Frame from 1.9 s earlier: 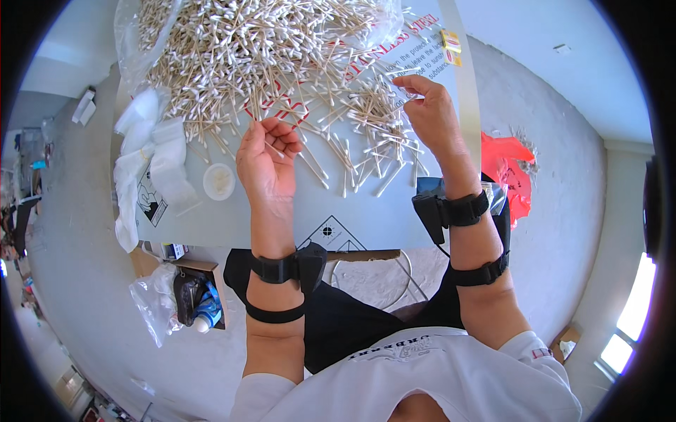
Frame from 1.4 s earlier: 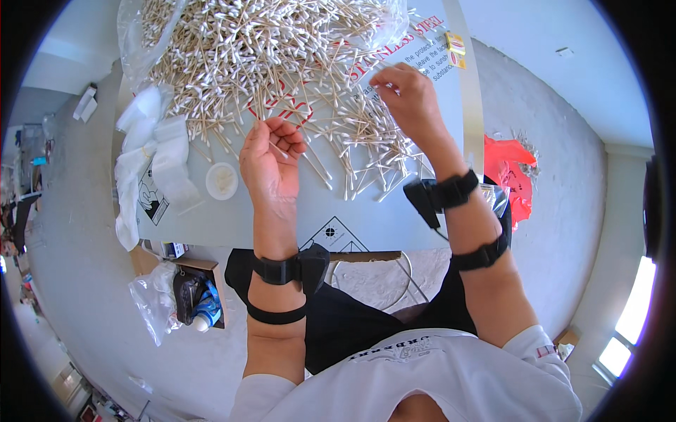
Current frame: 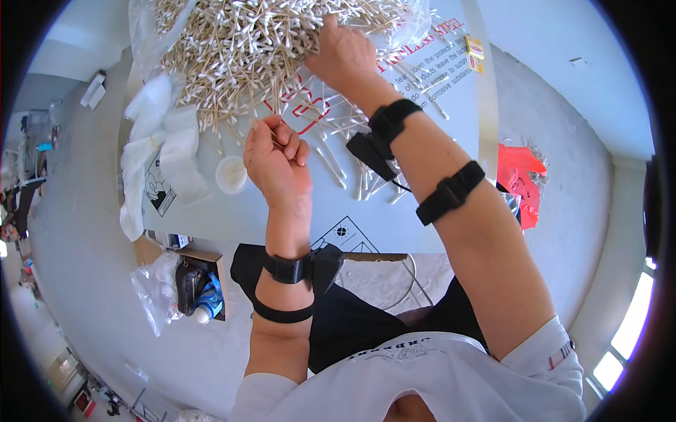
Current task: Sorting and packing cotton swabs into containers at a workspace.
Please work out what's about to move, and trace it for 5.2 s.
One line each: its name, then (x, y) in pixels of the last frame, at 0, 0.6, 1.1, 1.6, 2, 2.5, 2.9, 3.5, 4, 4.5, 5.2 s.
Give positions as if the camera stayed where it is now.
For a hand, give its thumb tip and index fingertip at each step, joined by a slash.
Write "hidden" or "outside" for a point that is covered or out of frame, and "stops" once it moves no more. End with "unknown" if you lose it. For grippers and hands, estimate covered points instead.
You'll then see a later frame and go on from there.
small bundle of cotton swabs: (275, 137) (270, 136) (272, 136) (277, 137) (286, 134) (311, 141) (289, 132) (284, 134) (281, 134) (279, 134) hidden
handful of cotton swabs: (315, 51) (347, 80) (374, 106) hidden hidden hidden hidden hidden hidden hidden hidden
single cotton swab: hidden hidden hidden (340, 91) (378, 69) (316, 134) hidden hidden hidden hidden hidden
left hand: (254, 121)/(274, 120) (248, 121)/(268, 117) (250, 119)/(269, 114) (256, 115)/(276, 116) (269, 113)/(288, 117) (292, 110)/(313, 117) (275, 112)/(295, 120) (269, 113)/(288, 120) (266, 114)/(284, 120) (262, 115)/(281, 120) unknown
right hand: (310, 57)/(332, 23) (379, 85)/(378, 76) (423, 109)/(421, 103) (354, 93)/(348, 94) (378, 71)/(376, 67) (325, 141)/(325, 135) (393, 102)/(401, 88) (419, 92)/(422, 87) (398, 101)/(401, 90) (379, 85)/(377, 76) (335, 104)/(325, 100)

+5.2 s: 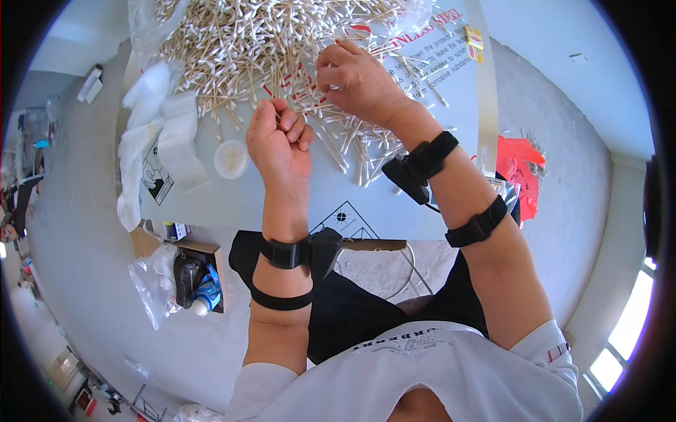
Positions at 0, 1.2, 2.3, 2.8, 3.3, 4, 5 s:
small bundle of cotton swabs: hidden (299, 118) (272, 108) stops
right hand: (334, 90)/(325, 86) (295, 94)/(299, 91) (439, 152)/(444, 151) (424, 164)/(429, 157) (405, 170)/(406, 163) (366, 78)/(370, 71) (352, 39)/(358, 43)

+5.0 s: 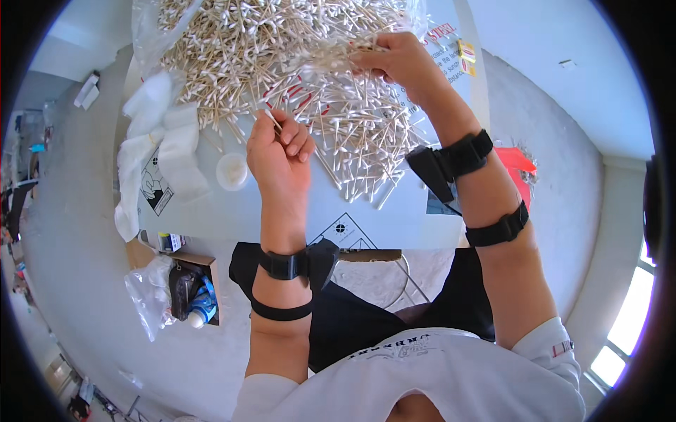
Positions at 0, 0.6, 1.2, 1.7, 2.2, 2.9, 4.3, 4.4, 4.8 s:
small bundle of cotton swabs: (276, 124) (274, 125) (274, 126) (274, 124) (277, 125) (297, 138) hidden hidden (265, 127)
handful of cotton swabs: (340, 56) (361, 94) hidden hidden hidden hidden hidden hidden hidden
left hand: (261, 110)/(280, 115) (256, 112)/(278, 116) (258, 112)/(277, 115) (256, 111)/(278, 115) (259, 111)/(282, 115) (271, 108)/(298, 114) unknown
right hand: (352, 55)/(357, 59) (413, 111)/(409, 104) (390, 113)/(381, 97) (381, 98)/(379, 93) (344, 83)/(345, 77) (299, 121)/(304, 116) (326, 74)/(324, 74) (322, 74)/(322, 73) (313, 69)/(312, 67)

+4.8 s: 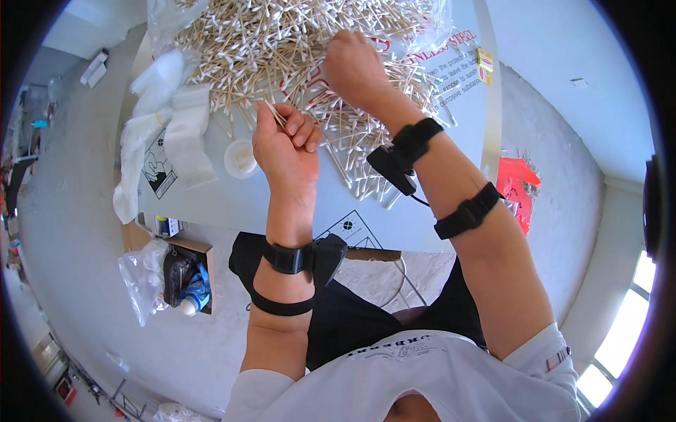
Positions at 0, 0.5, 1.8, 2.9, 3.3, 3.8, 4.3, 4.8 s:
small bundle of cotton swabs: (277, 116) (286, 118) (247, 111) (273, 106) (288, 106) (257, 107) (263, 105) (263, 105)
handful of cotton swabs: hidden hidden hidden hidden hidden (326, 42) (354, 68) (373, 88)
single cotton swab: hidden hidden hidden (361, 31) (289, 79) hidden hidden hidden
left hand: (254, 104)/(283, 110) (257, 103)/(286, 108) (218, 97)/(250, 101) (253, 84)/(273, 95) (268, 82)/(289, 97) (235, 91)/(261, 99) (242, 89)/(266, 97) unknown
right hand: (329, 62)/(328, 60) (311, 103)/(308, 99) (341, 64)/(338, 60) (363, 23)/(360, 29) (304, 68)/(299, 66) (324, 46)/(341, 38) (374, 75)/(382, 74) (413, 102)/(412, 84)

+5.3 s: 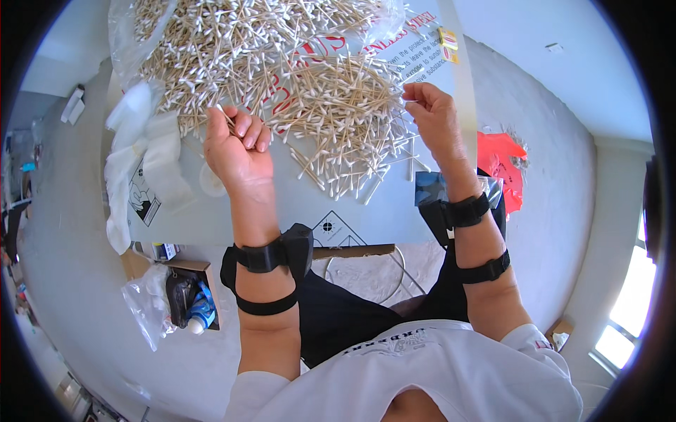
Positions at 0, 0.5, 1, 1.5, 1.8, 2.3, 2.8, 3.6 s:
handful of cotton swabs: hidden hidden hidden hidden (280, 10) (268, 14) (334, 67) (339, 87)
right hand: (408, 103)/(405, 90) (394, 117)/(388, 104) (370, 134)/(362, 120) (377, 78)/(369, 70) (278, 15)/(298, 6) (287, 12)/(304, 21) (363, 58)/(360, 65) (402, 90)/(405, 90)

